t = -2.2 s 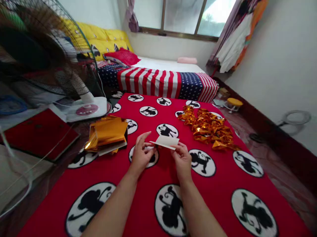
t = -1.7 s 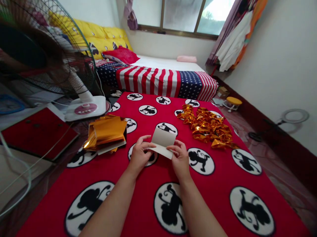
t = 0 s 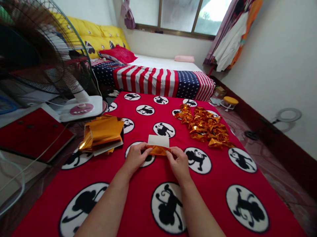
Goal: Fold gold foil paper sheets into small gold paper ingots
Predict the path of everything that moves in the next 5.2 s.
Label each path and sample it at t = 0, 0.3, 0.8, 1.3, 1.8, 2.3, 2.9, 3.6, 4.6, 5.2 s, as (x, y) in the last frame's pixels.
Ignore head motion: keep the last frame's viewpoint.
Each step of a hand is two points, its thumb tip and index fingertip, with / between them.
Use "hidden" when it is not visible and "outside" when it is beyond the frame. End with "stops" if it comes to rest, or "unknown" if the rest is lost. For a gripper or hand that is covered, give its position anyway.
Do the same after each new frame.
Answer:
left hand: (151, 148)/(152, 149) (152, 150)/(151, 150) (150, 151)/(148, 154) (148, 152)/(147, 155) (149, 149)/(148, 156) (149, 152)/(146, 159) (149, 152)/(146, 157) (148, 152)/(144, 157) stops

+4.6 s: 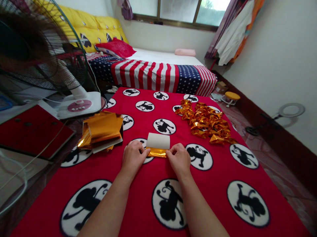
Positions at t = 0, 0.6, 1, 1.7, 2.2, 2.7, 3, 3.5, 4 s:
left hand: (148, 149)/(143, 154) (148, 149)/(143, 154) (148, 149)/(143, 154) (150, 149)/(149, 148) (149, 153)/(147, 154) (149, 152)/(147, 153) (148, 150)/(145, 154) (148, 150)/(146, 154) (148, 150)/(146, 150)

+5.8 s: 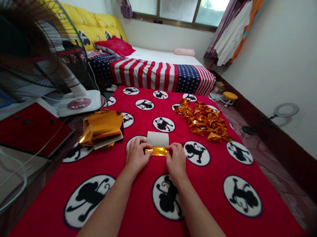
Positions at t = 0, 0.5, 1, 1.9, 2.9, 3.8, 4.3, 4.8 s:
gold foil paper sheet with white back: (158, 144) (158, 143) (158, 143) (158, 143) (163, 138) stops
left hand: (151, 150)/(152, 149) (152, 151)/(151, 148) (149, 151)/(150, 149) (148, 150)/(150, 148) (155, 143)/(154, 143) (155, 143)/(155, 143) (160, 142)/(155, 144) (158, 144)/(155, 143)
right hand: (170, 154)/(167, 150) (170, 154)/(167, 150) (164, 152)/(166, 150) (170, 153)/(167, 151) (175, 146)/(174, 144) (175, 146)/(173, 145) (173, 144)/(172, 145) (166, 144)/(172, 144)

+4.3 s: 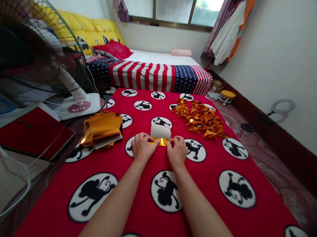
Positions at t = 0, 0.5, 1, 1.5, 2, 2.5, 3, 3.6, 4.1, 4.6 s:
left hand: (158, 141)/(153, 143) (156, 142)/(153, 142) (153, 141)/(153, 142) (151, 141)/(153, 141) (146, 141)/(152, 142) (155, 143)/(148, 130) (158, 145)/(158, 142) (148, 136)/(149, 130) (155, 143)/(155, 138) (151, 138)/(150, 138)
right hand: (170, 142)/(170, 143) (163, 142)/(169, 142) (170, 141)/(170, 142) (171, 143)/(170, 142) (175, 142)/(172, 141) (168, 143)/(172, 134) (163, 144)/(163, 141) (170, 139)/(173, 135) (176, 138)/(175, 132) (175, 141)/(170, 141)

